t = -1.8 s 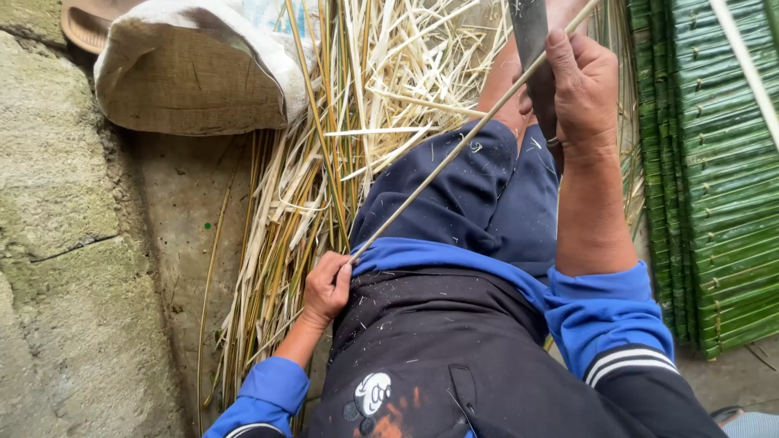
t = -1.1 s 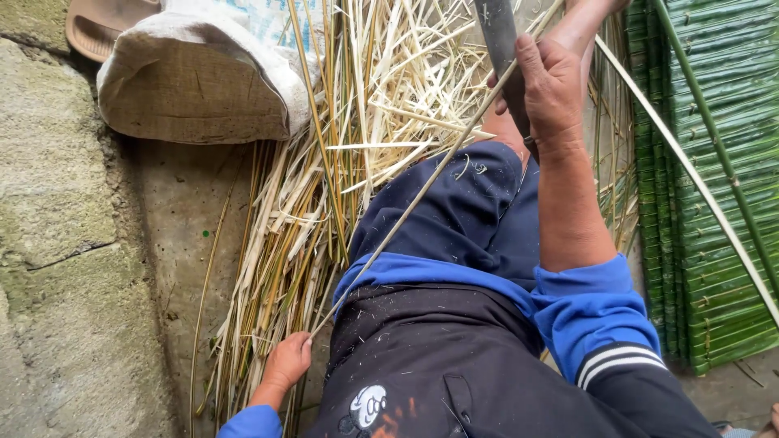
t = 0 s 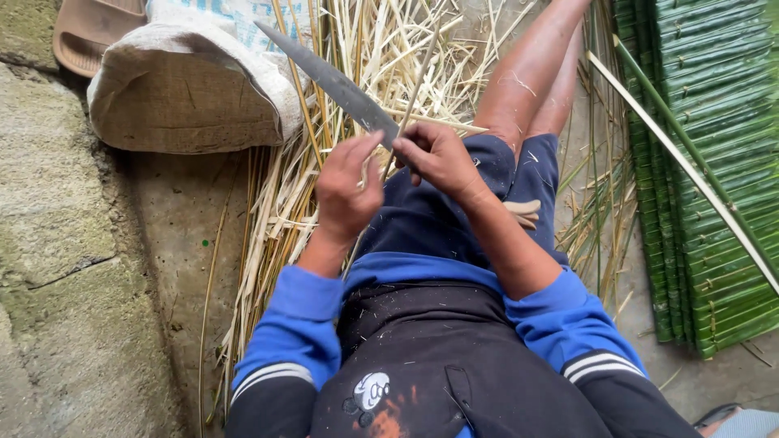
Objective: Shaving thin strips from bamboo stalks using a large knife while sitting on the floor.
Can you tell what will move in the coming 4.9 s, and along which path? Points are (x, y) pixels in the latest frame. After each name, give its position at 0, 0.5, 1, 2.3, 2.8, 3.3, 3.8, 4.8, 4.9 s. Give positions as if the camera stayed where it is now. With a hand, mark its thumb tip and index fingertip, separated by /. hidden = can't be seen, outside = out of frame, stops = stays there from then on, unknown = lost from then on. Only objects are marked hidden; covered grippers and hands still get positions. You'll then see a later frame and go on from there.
large knife with wooden handle: (383, 125) (410, 134) (533, 106) (545, 110) (555, 117) (443, 138) (402, 149) (398, 182) (397, 180)
thin bamboo strip: (387, 168) (399, 156) (423, 183) (411, 115) (410, 126) (434, 163) (409, 175) (398, 197) (394, 196)
left hand: (372, 154)/(380, 132) (398, 158)/(398, 149) (448, 199)/(455, 210) (406, 131)/(409, 107) (405, 135)/(412, 127) (429, 166)/(435, 156) (407, 178)/(418, 177) (397, 194)/(407, 210) (394, 192)/(405, 209)
right hand: (398, 142)/(398, 145) (416, 157)/(414, 139) (526, 147)/(530, 147) (545, 161)/(551, 159) (558, 158)/(558, 157) (462, 175)/(465, 144) (413, 190)/(414, 158) (412, 200)/(415, 167) (409, 197)/(411, 165)

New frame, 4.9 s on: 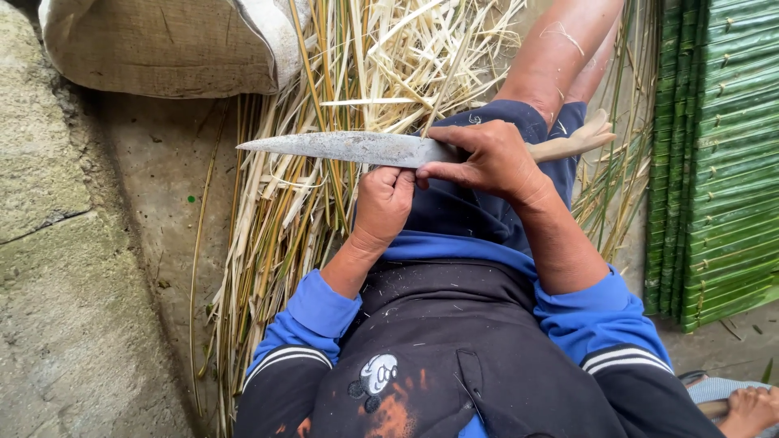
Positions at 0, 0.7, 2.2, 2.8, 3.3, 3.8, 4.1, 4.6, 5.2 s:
large knife with wooden handle: (414, 151) (402, 129) (391, 156) (399, 144) (405, 145) (388, 166) (390, 160) (408, 139) (391, 138)
thin bamboo strip: (411, 172) (394, 163) (386, 177) (386, 186) (376, 170) (376, 179) (386, 176) (380, 175) (391, 171)
left hand: (412, 167)/(422, 187) (390, 174)/(406, 175) (382, 187)/(390, 185) (383, 200)/(387, 191) (374, 180)/(378, 172) (381, 177)/(386, 184) (389, 174)/(397, 185) (378, 184)/(385, 178) (388, 179)/(397, 179)
right hand: (426, 172)/(432, 134) (404, 155)/(417, 133) (397, 167)/(398, 163) (403, 154)/(410, 150) (411, 162)/(408, 137) (388, 178)/(386, 161) (394, 171)/(401, 160) (413, 156)/(413, 134) (403, 155)/(405, 148)

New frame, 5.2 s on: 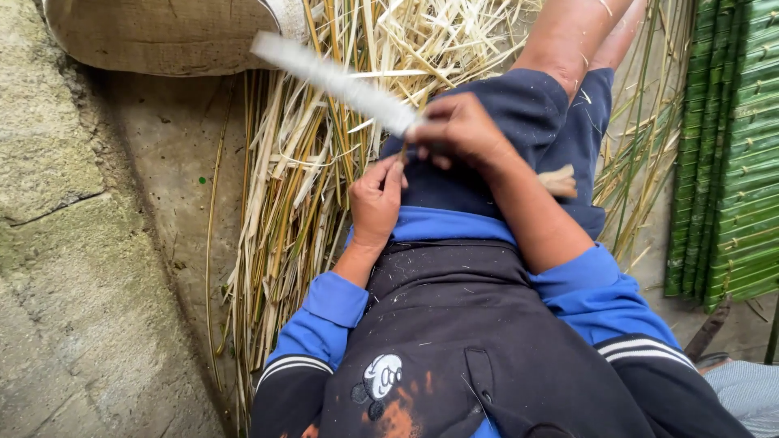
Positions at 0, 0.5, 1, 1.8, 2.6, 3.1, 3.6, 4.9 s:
large knife with wooden handle: (402, 119) (426, 115) (435, 145) (417, 127) (419, 119) (408, 144) (408, 135) (410, 138)
thin bamboo strip: (402, 156) (389, 140) (393, 121) (411, 147) (408, 150) (384, 155) (393, 149) (389, 154)
left hand: (398, 165)/(408, 164) (384, 154)/(396, 147) (387, 133)/(395, 150) (406, 151)/(413, 146) (400, 163)/(411, 158) (393, 154)/(399, 164) (393, 156)/(402, 161) (387, 162)/(398, 165)
right hand: (415, 138)/(417, 130) (436, 118)/(434, 129) (474, 72)/(480, 54) (415, 146)/(405, 120) (419, 134)/(419, 127) (410, 157)/(398, 129) (409, 145)/(402, 114) (401, 150)/(396, 128)

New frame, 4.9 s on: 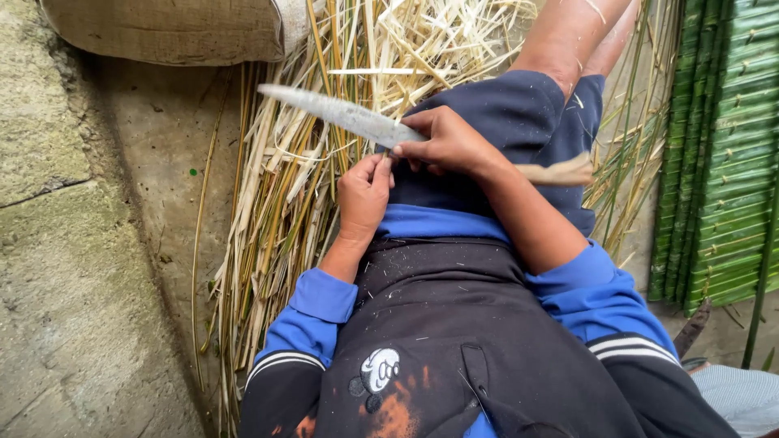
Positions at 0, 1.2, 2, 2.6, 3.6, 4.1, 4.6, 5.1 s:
large knife with wooden handle: (408, 139) (426, 80) (400, 136) (411, 119) (480, 48) (405, 142) (423, 99) (469, 86)
left hand: (385, 162)/(395, 165) (389, 177)/(396, 172) (386, 153)/(397, 152) (395, 155)/(403, 153) (390, 184)/(397, 178) (390, 156)/(403, 163) (395, 173)/(405, 168) (382, 156)/(397, 147)
right hand: (399, 151)/(394, 129) (429, 97)/(428, 85) (398, 153)/(390, 132) (408, 134)/(407, 123) (483, 59)/(481, 57) (398, 156)/(396, 137) (429, 118)/(428, 109) (474, 95)/(467, 90)

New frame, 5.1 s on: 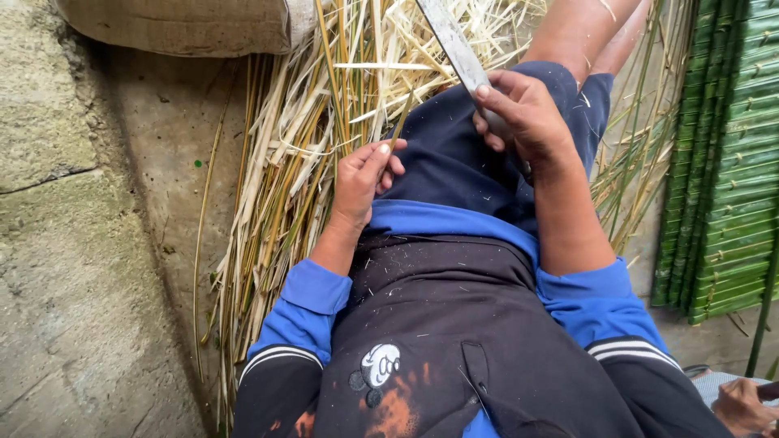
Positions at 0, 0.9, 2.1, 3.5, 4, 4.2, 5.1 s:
large knife with wooden handle: (475, 80) (412, 144) (436, 98) (409, 136) (410, 134) (485, 64) (426, 108)
thin bamboo strip: (394, 137) (414, 163) (427, 147) (410, 159) (417, 160) (418, 157) (416, 144)
left hand: (385, 150)/(400, 142) (418, 160)/(417, 150) (420, 162)/(425, 144) (405, 151)/(411, 146) (408, 157)/(416, 154) (408, 162)/(416, 165) (411, 157)/(416, 154)
right hand: (480, 90)/(473, 85) (424, 162)/(413, 124) (457, 119)/(446, 98) (421, 154)/(409, 111) (436, 149)/(430, 129) (485, 86)/(491, 66) (441, 124)/(435, 105)

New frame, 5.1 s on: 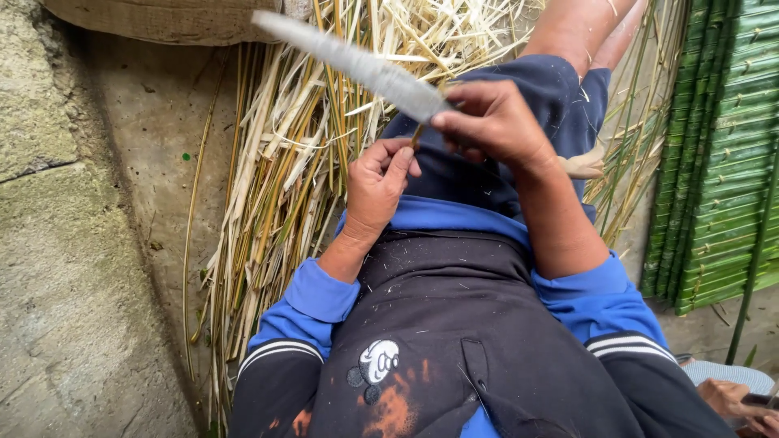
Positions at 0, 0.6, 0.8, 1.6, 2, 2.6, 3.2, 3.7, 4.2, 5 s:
large knife with wooden handle: (424, 102) (468, 100) (473, 108) (525, 95) (488, 106) (441, 148) (468, 134) (609, 38) (439, 135) (447, 161)
thin bamboo strip: (414, 140) (411, 105) (405, 134) (439, 102) (444, 107) (453, 125) (446, 127) (401, 125) (394, 149) (424, 148)
left hand: (408, 153)/(414, 150) (406, 108)/(415, 86) (414, 96)/(431, 87) (439, 110)/(437, 105) (440, 114)/(442, 118) (442, 148)/(446, 137) (421, 161)/(440, 131) (396, 135)/(406, 124) (407, 129)/(410, 175) (419, 160)/(427, 161)
right hand: (439, 119)/(433, 99) (458, 120)/(469, 66) (455, 137)/(479, 71) (521, 163)/(545, 157) (518, 138)/(542, 155) (507, 95)/(534, 125) (524, 60)/(538, 87) (619, 50)/(637, 80) (498, 165)/(536, 139) (484, 163)/(538, 129)

